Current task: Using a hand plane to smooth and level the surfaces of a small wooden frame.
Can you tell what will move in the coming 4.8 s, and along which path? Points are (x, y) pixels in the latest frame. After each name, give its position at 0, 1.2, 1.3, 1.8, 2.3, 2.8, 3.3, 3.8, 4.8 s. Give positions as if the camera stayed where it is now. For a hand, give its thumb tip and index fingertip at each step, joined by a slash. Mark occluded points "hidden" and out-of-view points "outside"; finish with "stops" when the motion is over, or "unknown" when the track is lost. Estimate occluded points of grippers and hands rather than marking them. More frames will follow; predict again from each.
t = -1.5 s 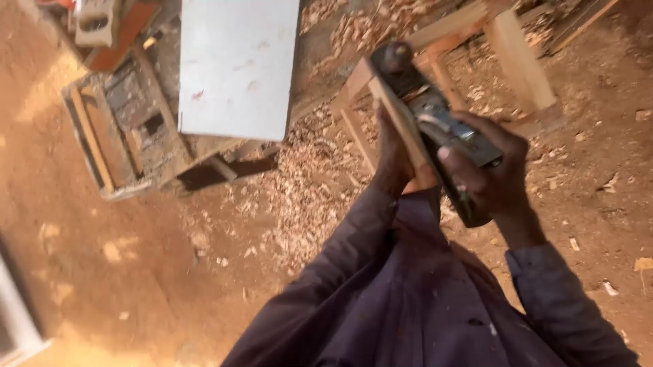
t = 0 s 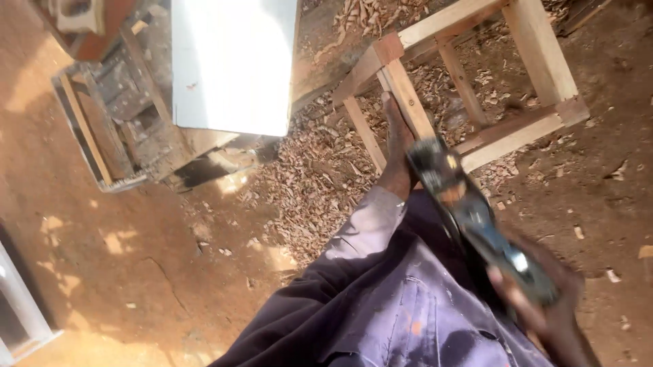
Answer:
metal hand plane with green handle: (477, 226) (469, 199) (430, 118) (470, 214) (478, 239) (388, 63) (437, 102) (424, 93) (469, 239)
small wooden stool frame: (459, 92) (452, 86) (460, 82) (451, 93) (446, 94) (449, 89) (463, 90) (463, 89) (455, 96)
left hand: (385, 101)/(424, 112) (382, 99)/(422, 116) (385, 104)/(427, 116) (381, 102)/(415, 126) (380, 104)/(418, 111) (359, 106)/(413, 108) (383, 78)/(430, 84) (377, 99)/(430, 95) (378, 100)/(425, 121)
right hand: (495, 271)/(512, 236) (482, 240)/(501, 204) (443, 141)/(455, 109) (486, 253)/(497, 216) (499, 286)/(508, 244) (388, 83)/(394, 45) (441, 111)/(452, 81) (435, 109)/(439, 82) (488, 293)/(502, 249)

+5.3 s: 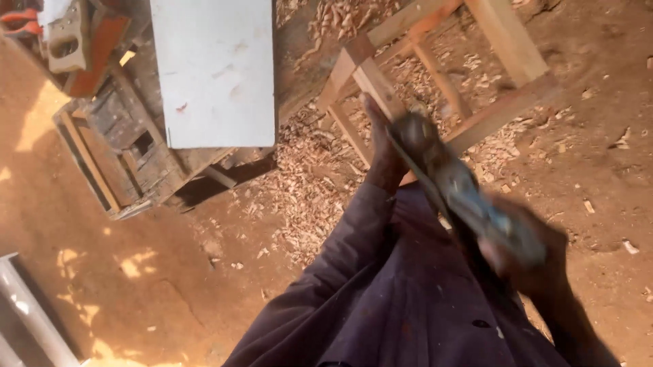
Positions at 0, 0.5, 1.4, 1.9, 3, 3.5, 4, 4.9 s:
metal hand plane with green handle: (459, 194) (408, 87) (434, 137) (424, 79) (462, 112) (470, 117) (472, 136) (467, 173)
small wooden stool frame: (437, 82) (447, 74) (440, 83) (446, 70) (430, 73) (432, 74) (437, 81) (441, 80)
left hand: (362, 97)/(406, 114) (369, 98)/(418, 91) (363, 99)/(398, 80) (362, 101)/(405, 90) (366, 97)/(403, 96) (369, 97)/(409, 104) (366, 99)/(411, 107) (364, 99)/(392, 83)
right hand: (488, 240)/(496, 199) (422, 106)/(422, 79) (458, 167)/(463, 137) (431, 95)/(434, 69) (471, 128)/(477, 104) (489, 137)/(492, 117) (485, 156)/(491, 142) (490, 218)/(500, 175)

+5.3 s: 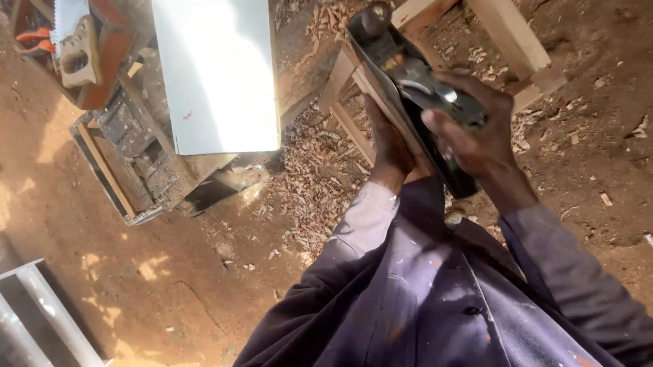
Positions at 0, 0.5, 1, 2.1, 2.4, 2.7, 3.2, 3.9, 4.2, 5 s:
metal hand plane with green handle: (413, 90) (428, 136) (443, 117) (451, 196) (428, 162) (440, 191) (468, 229) (355, 83) (442, 201) outside
small wooden stool frame: (447, 69) (442, 76) (447, 68) (444, 84) (443, 82) (441, 82) (440, 78) (438, 85) (427, 88) (426, 118)
left hand: (361, 99)/(411, 88) (358, 82)/(408, 84) (359, 74)/(414, 90) (359, 98)/(400, 112) (356, 99)/(397, 102) (355, 104)/(389, 122) (355, 99)/(397, 114) (360, 107)/(389, 113) (351, 111)/(377, 110) (367, 126)/(396, 100)
right hand: (425, 109)/(434, 74) (448, 184)/(457, 147) (453, 148)/(461, 109) (473, 242)/(478, 199) (448, 212)/(456, 170) (458, 237)/(469, 201) (488, 280)/(493, 232) (366, 104)/(361, 70) (466, 248)/(466, 207) outside

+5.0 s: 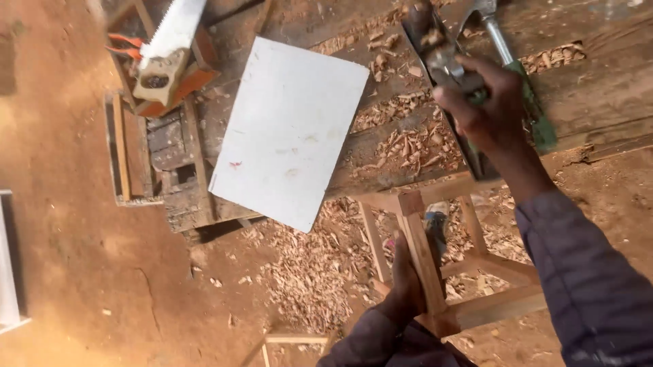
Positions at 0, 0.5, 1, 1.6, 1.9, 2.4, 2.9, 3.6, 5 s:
metal hand plane with green handle: (451, 84) (423, 83) stops
small wooden stool frame: (454, 255) (446, 248) (482, 296) outside outside (87, 357) (188, 167) (238, 49) (177, 88)
left hand: (398, 237)/(431, 222) (401, 241)/(404, 229) (393, 305)/(396, 317) outside outside outside (70, 6)/(104, 63) outside (120, 223)/(173, 211)
right hand: (440, 88)/(446, 66) (442, 164)/(468, 191) (485, 311)/(504, 329) (417, 294)/(417, 323) (311, 283)/(316, 288) (192, 182)/(215, 181) (234, 50)/(259, 67) outside/(345, 14) (351, 16)/(360, 16)

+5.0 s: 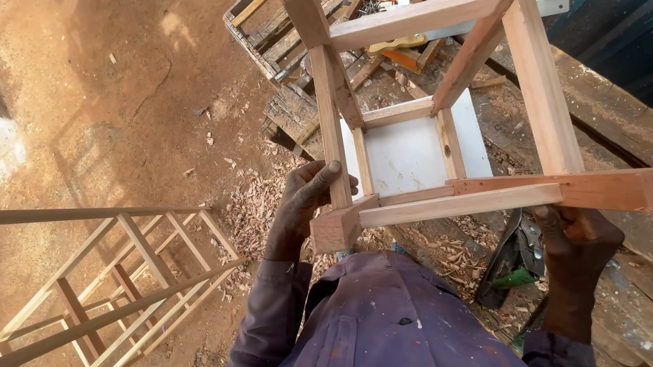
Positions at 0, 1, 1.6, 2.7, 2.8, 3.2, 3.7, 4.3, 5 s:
small wooden stool frame: (428, 122) (428, 126) (427, 127) (428, 130) (429, 130) (430, 131) (435, 126) (411, 134) (418, 145)
left hand: (337, 167)/(352, 180) (332, 165)/(349, 179) (332, 164)/(350, 181) (331, 162)/(354, 179) (333, 160)/(353, 178) (349, 192)/(314, 179) (375, 251)/(359, 262) (467, 189)/(458, 190) (407, 198)/(406, 201)
right hand: (540, 202)/(542, 205) (536, 198)/(532, 206) (536, 196)/(536, 201) (536, 196)/(535, 201) (539, 196)/(538, 197) (537, 199)/(537, 203) (536, 203)/(536, 205) (541, 226)/(546, 215) (499, 219)/(541, 189)

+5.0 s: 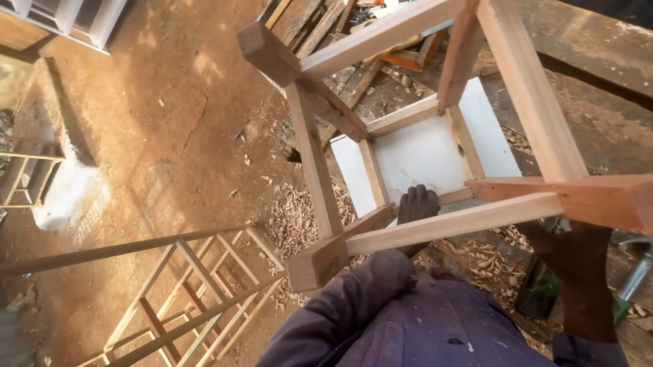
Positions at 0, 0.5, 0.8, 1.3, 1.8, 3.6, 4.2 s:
small wooden stool frame: (428, 148) (430, 146) (428, 141) (334, 116) (239, 128) (195, 261) (310, 353)
left hand: (430, 200)/(428, 204) (439, 214)/(431, 206) (444, 211)/(428, 201) (458, 189)/(433, 178) (322, 128)/(340, 147) (127, 238)/(166, 252) (248, 320)/(270, 360)
right hand: (521, 222)/(567, 184) (503, 204)/(530, 173) (486, 203)/(506, 179) (447, 171)/(460, 126) (454, 225)/(447, 230) (424, 246)/(432, 236) outside/(385, 359)

